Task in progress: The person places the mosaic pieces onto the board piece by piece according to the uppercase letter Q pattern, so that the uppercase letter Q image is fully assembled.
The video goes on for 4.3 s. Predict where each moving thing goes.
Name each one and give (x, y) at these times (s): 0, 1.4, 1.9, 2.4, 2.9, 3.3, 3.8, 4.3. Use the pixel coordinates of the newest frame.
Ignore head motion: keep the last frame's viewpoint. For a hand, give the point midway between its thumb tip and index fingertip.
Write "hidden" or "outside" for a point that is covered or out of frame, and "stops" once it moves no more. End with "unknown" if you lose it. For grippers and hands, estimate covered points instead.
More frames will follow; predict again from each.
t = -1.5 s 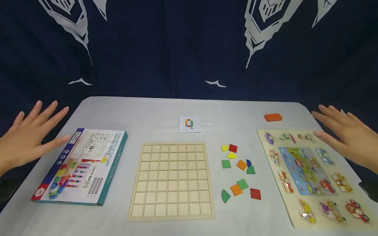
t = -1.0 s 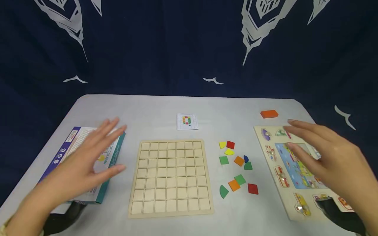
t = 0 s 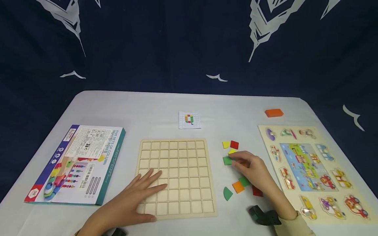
green square tile: (227, 161) (226, 160) (197, 149) (189, 155) (184, 160) (183, 161) (186, 160) (186, 160)
left hand: (166, 202) (164, 204) (160, 204) (156, 202) stops
right hand: (234, 160) (233, 158) (205, 147) (195, 154) (190, 158) (190, 159) (213, 156) (251, 159)

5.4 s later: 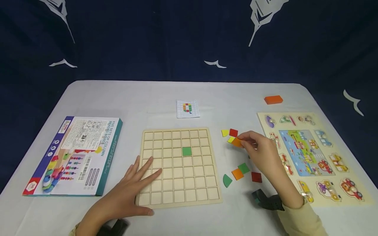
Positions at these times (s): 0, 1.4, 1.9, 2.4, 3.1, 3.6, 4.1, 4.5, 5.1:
orange square tile: (236, 142) (167, 152) stops
green square tile: (244, 168) (244, 168) (244, 168) (244, 168) (244, 168) (245, 168) (248, 170) (244, 151) (196, 142)
right hand: (243, 141) (174, 148) (200, 140) (258, 146) (248, 168) (248, 171) (253, 168) (249, 148) (204, 139)

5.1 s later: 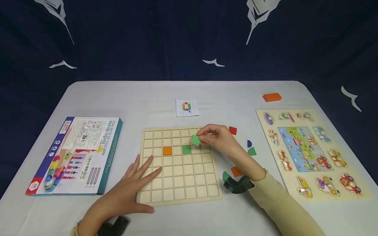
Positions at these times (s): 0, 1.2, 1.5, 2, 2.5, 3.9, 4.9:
green square tile: (196, 140) (187, 159) stops
orange square tile: (236, 172) (236, 172) (236, 172) (236, 172) (236, 171) (230, 154) (170, 152)
right hand: (203, 137) (194, 153) (216, 143) (243, 151) (238, 170) (235, 152) (177, 150)

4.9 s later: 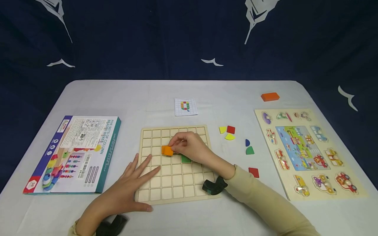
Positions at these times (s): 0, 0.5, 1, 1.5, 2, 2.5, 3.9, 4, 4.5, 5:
orange square tile: (168, 151) (166, 158) stops
red square tile: (231, 130) (231, 130) (231, 130) (231, 130) (231, 130) (231, 130) (190, 131) (185, 133) (175, 138) (175, 141)
right hand: (175, 149) (171, 156) (172, 156) (201, 130) (234, 120) (235, 129) (198, 129) (193, 130) (182, 134) (180, 138)

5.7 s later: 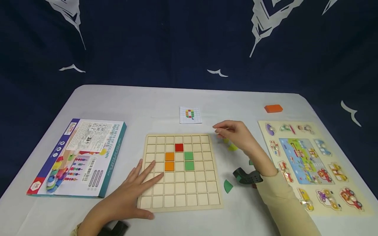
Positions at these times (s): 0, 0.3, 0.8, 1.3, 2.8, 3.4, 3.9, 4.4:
green quarter-circle tile: (228, 186) (228, 186) (228, 186) (228, 186) (191, 164) (170, 173) (170, 175) (170, 176)
right hand: (219, 130) (239, 142) (236, 173) (230, 187) (195, 162) (173, 170) (172, 174) (174, 175)

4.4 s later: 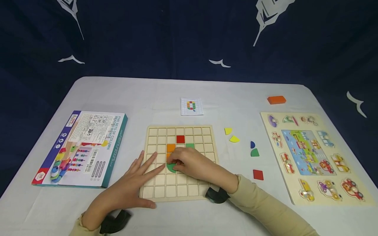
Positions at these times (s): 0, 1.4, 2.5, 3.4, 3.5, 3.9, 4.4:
green quarter-circle tile: (255, 153) (253, 153) (243, 155) (196, 155) (193, 157) (190, 166) (190, 167)
right hand: (175, 167) (257, 153) (247, 156) (202, 154) (199, 156) (196, 166) (195, 165)

